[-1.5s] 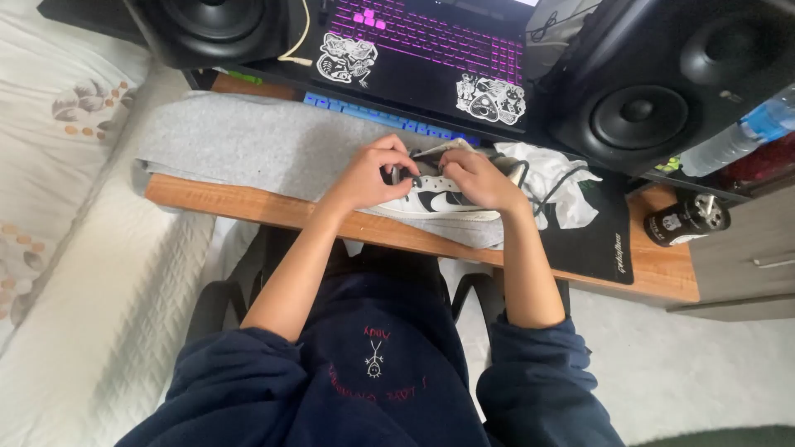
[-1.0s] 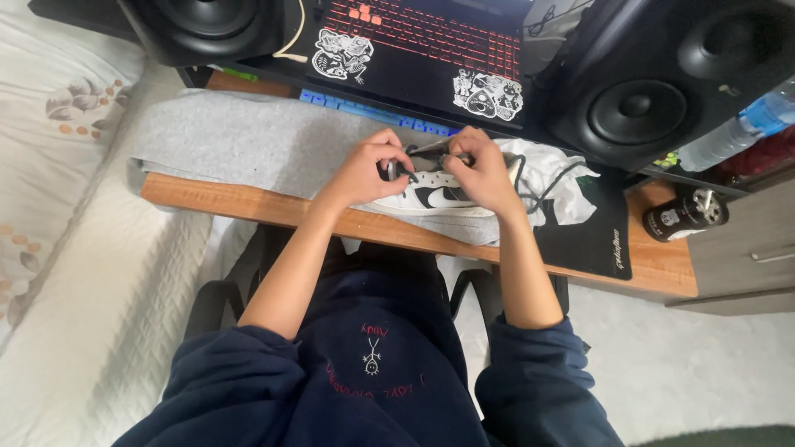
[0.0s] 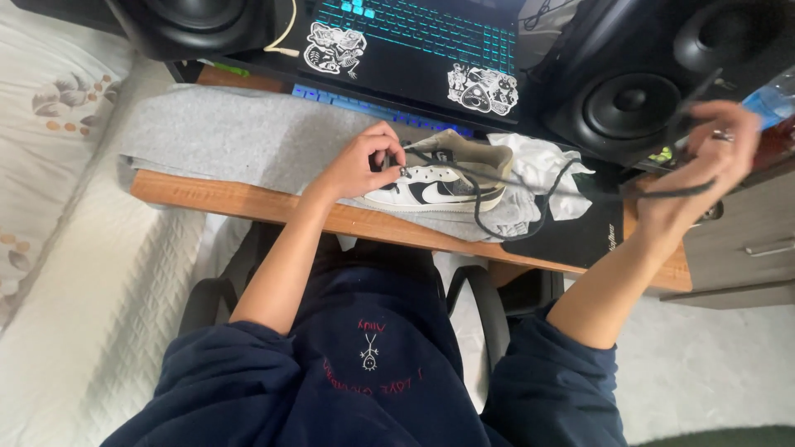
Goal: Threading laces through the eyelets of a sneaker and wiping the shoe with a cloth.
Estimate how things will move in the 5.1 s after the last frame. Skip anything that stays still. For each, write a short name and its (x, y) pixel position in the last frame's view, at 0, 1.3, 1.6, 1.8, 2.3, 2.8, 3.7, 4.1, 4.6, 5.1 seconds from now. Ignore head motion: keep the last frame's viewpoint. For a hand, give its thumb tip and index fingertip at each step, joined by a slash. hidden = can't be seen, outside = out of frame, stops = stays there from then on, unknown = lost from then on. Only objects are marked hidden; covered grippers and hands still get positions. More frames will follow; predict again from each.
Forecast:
dark grey shoelace: (571, 192) (529, 179) (513, 171) (480, 168) (449, 156) (441, 159) stops
left hand: (401, 171)/(401, 170) (412, 180)/(410, 169) (416, 169)/(420, 155) (411, 132)/(418, 112) (415, 154)/(424, 142) (426, 156)/(424, 143) (427, 151)/(420, 146) stops
right hand: (733, 144)/(692, 114) (549, 78)/(507, 130) (487, 99)/(491, 99) (462, 105)/(452, 86) (434, 123)/(434, 112) (436, 112)/(433, 104) (430, 132)/(439, 118) (428, 135)/(435, 121) (425, 136)/(431, 122) (423, 137)/(428, 123)

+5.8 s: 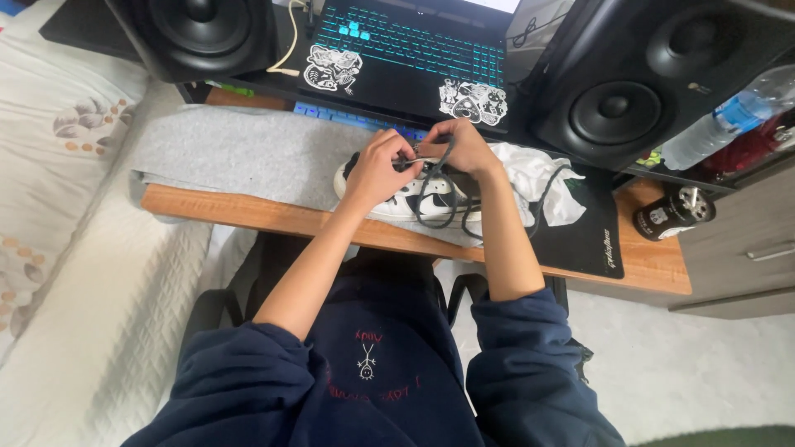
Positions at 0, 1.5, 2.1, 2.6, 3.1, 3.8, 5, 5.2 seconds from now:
dark grey shoelace: (431, 171) (428, 172) (415, 176) (432, 176) (400, 184) (400, 180) (434, 157) (450, 156)
left hand: (421, 168)/(408, 160) (417, 165)/(422, 143) (416, 153)/(419, 145) (413, 155)/(417, 142) (411, 159)/(417, 145) (413, 157)/(414, 147) (401, 138)/(411, 150) (401, 140)/(410, 152)
right hand: (410, 151)/(417, 146) (425, 152)/(416, 128) (424, 163)/(436, 160) (435, 152)/(452, 139) (432, 153)/(432, 158) (426, 162)/(426, 163) (521, 143)/(515, 156) (586, 144)/(569, 155)

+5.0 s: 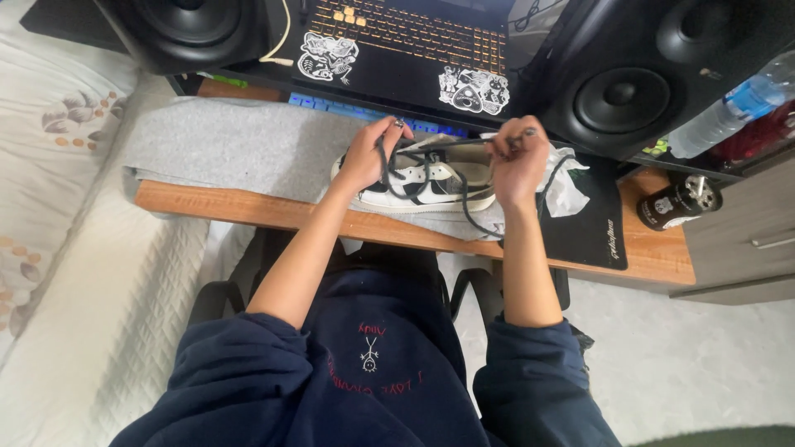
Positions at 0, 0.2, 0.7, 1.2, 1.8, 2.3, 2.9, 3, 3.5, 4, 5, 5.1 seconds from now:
dark grey shoelace: (435, 147) (451, 146) (467, 150) (416, 150) (428, 147) (443, 144) (416, 154) (417, 155) (420, 154) stops
left hand: (400, 128)/(411, 140) (400, 129)/(410, 141) (393, 122)/(407, 140) (394, 120)/(409, 137) (397, 125)/(409, 140) (416, 146)/(412, 138) (413, 142)/(410, 135) (414, 142)/(409, 135) (415, 144)/(411, 134) (404, 148)/(414, 142) (406, 155)/(405, 147) (405, 155)/(404, 149)
right hand: (525, 131)/(518, 145) (592, 132)/(575, 143) (617, 148)/(595, 156) (454, 156)/(448, 149) (473, 150)/(475, 156) (523, 127)/(522, 137) (457, 155)/(452, 148) (454, 155)/(453, 149) (447, 162)/(447, 156) (447, 160)/(457, 159) stops

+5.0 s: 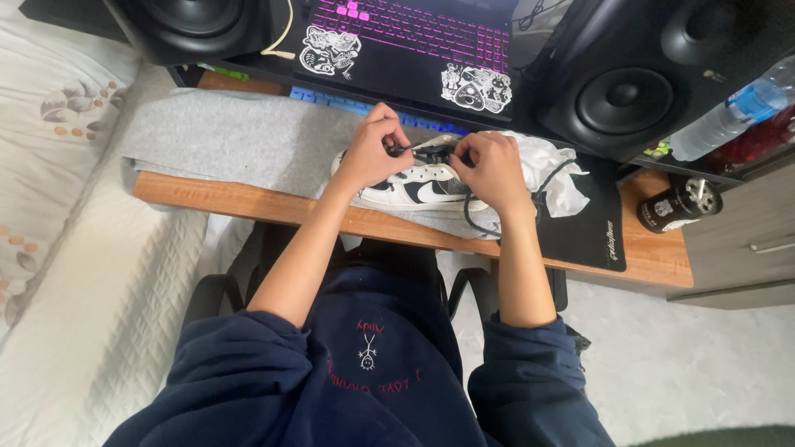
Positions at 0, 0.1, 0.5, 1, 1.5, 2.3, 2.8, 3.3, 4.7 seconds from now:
dark grey shoelace: (425, 151) (425, 152) (426, 153) (421, 152) (409, 151) (501, 148) (491, 162) (505, 198) (439, 245)
left hand: (408, 154)/(407, 146) (407, 154)/(406, 147) (404, 150)/(403, 148) (406, 158)/(408, 140) (399, 149)/(409, 140) (401, 133)/(407, 143) (378, 122)/(387, 134) (364, 121)/(368, 148) (393, 167)/(407, 170)
right hand: (453, 160)/(460, 160) (452, 161)/(459, 159) (452, 161)/(458, 159) (448, 156)/(450, 150) (412, 170)/(416, 159) (618, 173)/(628, 171) (609, 188)/(623, 201) (669, 208)/(623, 188) (445, 193)/(438, 185)

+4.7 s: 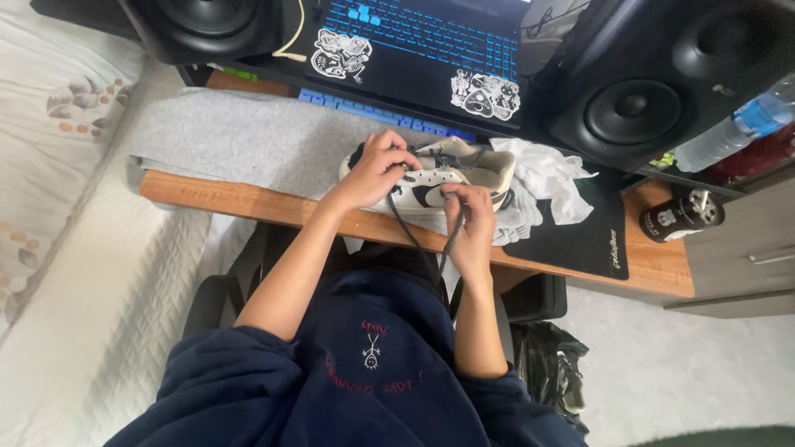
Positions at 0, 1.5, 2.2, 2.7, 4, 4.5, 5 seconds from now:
dark grey shoelace: (447, 248) (414, 227) (417, 226) (416, 226) (409, 225) (411, 217) (522, 174)
left hand: (401, 170)/(415, 173) (405, 186)/(423, 177) (418, 173)/(423, 172) (427, 177)/(417, 186) (416, 150)/(422, 147) (426, 183)/(425, 174) (429, 189)/(423, 178)
right hand: (454, 196)/(448, 188) (429, 186)/(435, 197) (427, 185)/(450, 177) (425, 191)/(448, 192) (428, 170)/(429, 172) (507, 149)/(500, 143) (594, 163)/(628, 166)

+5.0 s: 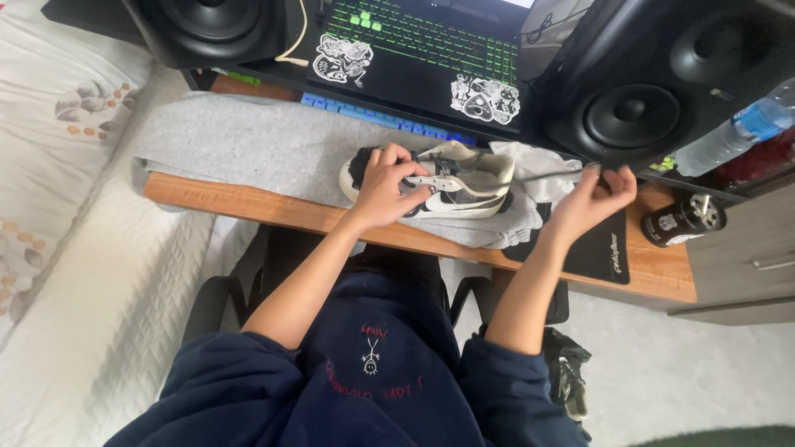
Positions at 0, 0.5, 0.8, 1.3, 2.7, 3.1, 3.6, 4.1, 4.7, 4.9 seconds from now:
dark grey shoelace: (522, 179) (448, 175) (447, 171) (446, 170) (424, 174) stops
left hand: (428, 193)/(422, 182) (430, 200)/(421, 180) (421, 204)/(422, 180) (416, 195)/(421, 180) (414, 170)/(424, 164) (418, 175)/(426, 167) (420, 184)/(423, 171) (421, 183)/(426, 172) (418, 180)/(420, 174) (417, 178)/(419, 171)
right hand: (593, 168)/(627, 171) (459, 174)/(451, 180) (461, 172)/(464, 192) (468, 170)/(465, 173) (461, 184)/(459, 179) (463, 190)/(461, 185) (475, 167)/(472, 169) stops

